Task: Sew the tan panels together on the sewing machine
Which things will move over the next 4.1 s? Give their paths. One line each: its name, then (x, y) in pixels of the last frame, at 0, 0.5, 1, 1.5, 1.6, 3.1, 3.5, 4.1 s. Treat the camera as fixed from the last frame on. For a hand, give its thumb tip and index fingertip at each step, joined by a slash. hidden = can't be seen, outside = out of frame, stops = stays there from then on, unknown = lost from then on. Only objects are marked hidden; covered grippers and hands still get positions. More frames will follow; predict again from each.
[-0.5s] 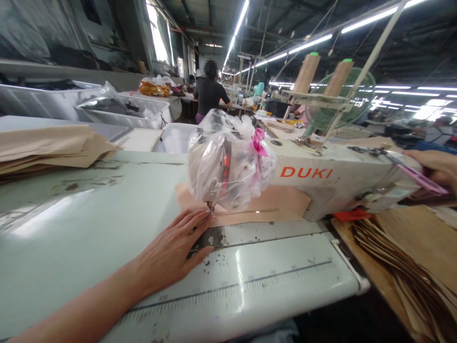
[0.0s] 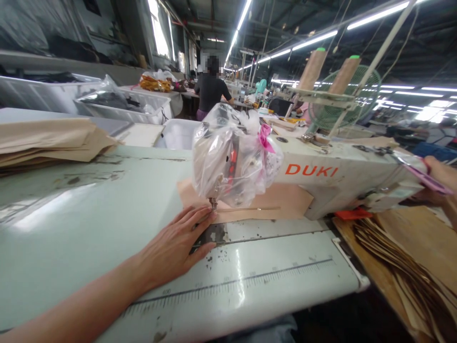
tan fabric panel with zipper: (251, 206) (251, 203) (258, 203) (261, 202) (261, 202) (265, 266) (269, 269) (282, 277)

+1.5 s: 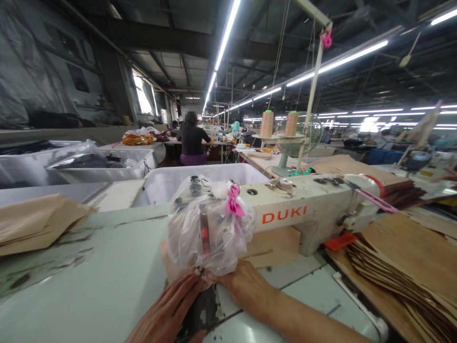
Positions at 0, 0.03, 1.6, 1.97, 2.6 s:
tan fabric panel with zipper: (251, 252) (251, 252) outside outside outside
right hand: (211, 286)/(200, 277) (211, 285)/(199, 277) outside outside outside

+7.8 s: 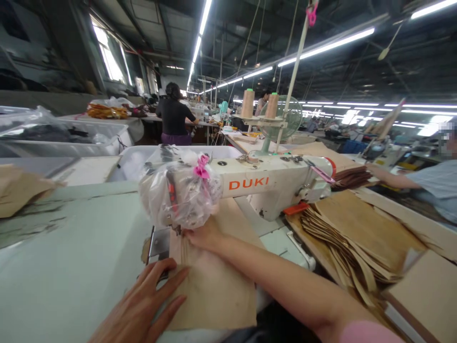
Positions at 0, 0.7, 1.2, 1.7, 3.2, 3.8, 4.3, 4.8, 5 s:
tan fabric panel with zipper: (218, 267) (222, 238) (218, 236) (217, 231) (207, 260) (233, 253) (235, 239) (231, 240) (232, 242)
right hand: (183, 234)/(184, 224) (190, 260)/(179, 253) (191, 247)/(176, 243) (195, 245)/(179, 240) (191, 235)/(188, 224) (188, 250)/(183, 234) (185, 254)/(182, 233) stops

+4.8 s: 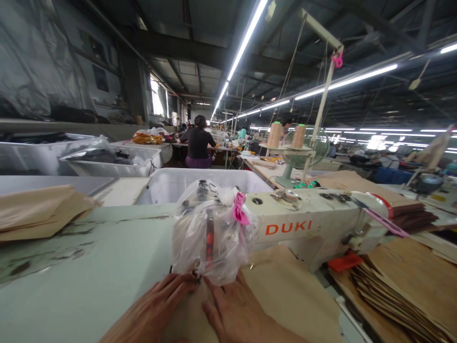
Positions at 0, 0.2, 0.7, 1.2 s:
tan fabric panel with zipper: (261, 300) (262, 302) (258, 306) (262, 322)
left hand: (187, 341)/(197, 282) (187, 342)/(193, 285) (179, 338)/(190, 283) outside/(185, 301)
right hand: (204, 310)/(200, 275) (205, 308)/(201, 275) (203, 310)/(200, 272) (214, 311)/(218, 277)

